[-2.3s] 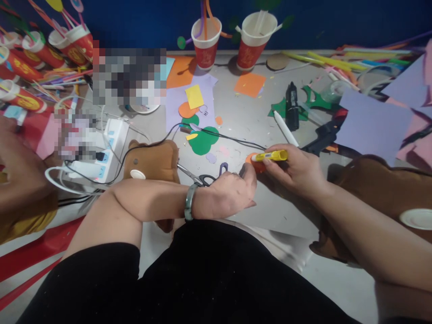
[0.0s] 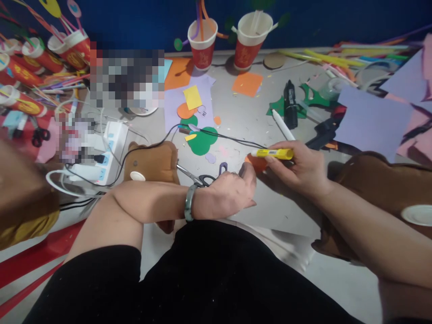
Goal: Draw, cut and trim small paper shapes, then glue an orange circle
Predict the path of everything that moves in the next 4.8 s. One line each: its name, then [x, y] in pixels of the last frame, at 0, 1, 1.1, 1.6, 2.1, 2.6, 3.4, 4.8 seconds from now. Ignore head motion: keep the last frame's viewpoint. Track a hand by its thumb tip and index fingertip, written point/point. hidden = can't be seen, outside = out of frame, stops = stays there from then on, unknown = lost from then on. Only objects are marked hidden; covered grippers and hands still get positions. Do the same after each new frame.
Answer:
yellow glue pen: [274, 154] [274, 155] [268, 159] [269, 157] [282, 159] [280, 160] [288, 156] [294, 154]
right hand: [261, 156]/[262, 149] [260, 158]/[263, 151] [257, 160]/[258, 154] [258, 158]/[261, 153] [271, 159]/[277, 157] [267, 159]/[275, 158] [273, 156]/[283, 154] [277, 155]/[288, 153]

